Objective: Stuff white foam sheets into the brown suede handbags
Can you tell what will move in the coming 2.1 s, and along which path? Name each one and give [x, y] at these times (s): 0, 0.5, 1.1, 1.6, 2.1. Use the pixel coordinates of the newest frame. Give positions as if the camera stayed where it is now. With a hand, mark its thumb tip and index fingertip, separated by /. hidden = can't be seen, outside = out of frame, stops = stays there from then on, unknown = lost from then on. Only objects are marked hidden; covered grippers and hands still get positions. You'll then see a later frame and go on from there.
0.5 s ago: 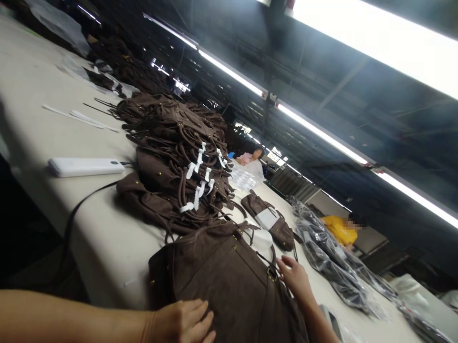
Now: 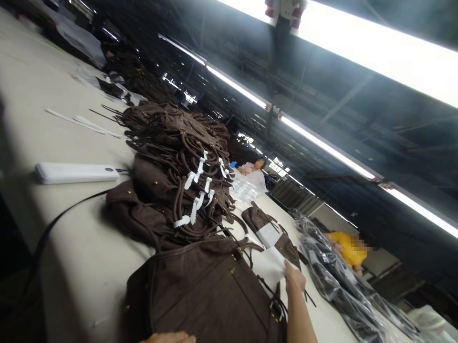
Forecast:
brown suede handbag: [228, 326] [232, 319] outside outside outside
white foam sheet: [270, 266] [275, 285] [264, 296] [244, 312] [243, 329]
right hand: [282, 258]/[284, 268] [270, 311]/[270, 317] [259, 336]/[254, 319] outside/[231, 338] outside

